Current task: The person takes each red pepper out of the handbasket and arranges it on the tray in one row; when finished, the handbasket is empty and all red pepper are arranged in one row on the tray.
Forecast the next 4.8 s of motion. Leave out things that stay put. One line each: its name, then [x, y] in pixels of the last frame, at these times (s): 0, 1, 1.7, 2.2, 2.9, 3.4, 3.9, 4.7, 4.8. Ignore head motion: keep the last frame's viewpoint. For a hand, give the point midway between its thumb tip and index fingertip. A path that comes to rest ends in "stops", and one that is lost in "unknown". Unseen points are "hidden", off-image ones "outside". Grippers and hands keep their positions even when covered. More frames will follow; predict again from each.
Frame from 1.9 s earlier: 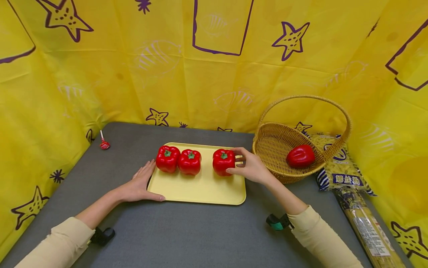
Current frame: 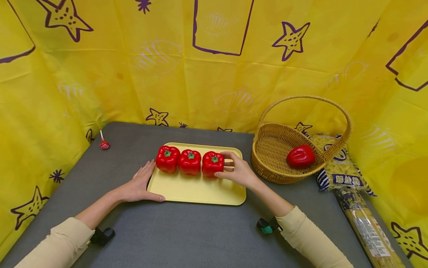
red bell pepper: [301, 156] [301, 156] [301, 156] [301, 156] [299, 156] [300, 156] [299, 156] [291, 155] [289, 155]
right hand: [215, 165] [226, 161] [253, 150] [268, 148] [294, 145] [304, 149] [303, 154] [289, 151] [287, 150]

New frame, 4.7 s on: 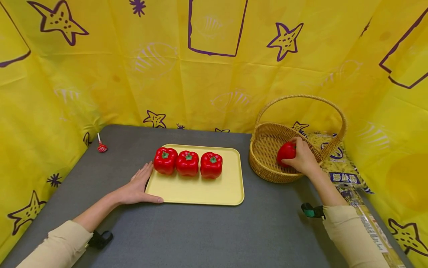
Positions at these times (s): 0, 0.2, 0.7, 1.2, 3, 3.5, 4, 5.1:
red bell pepper: [288, 154] [286, 154] [286, 156] [286, 156] [270, 149] [262, 152] [253, 157] [238, 167]
right hand: [287, 150] [284, 149] [283, 148] [283, 150] [268, 147] [259, 149] [248, 156] [232, 165]

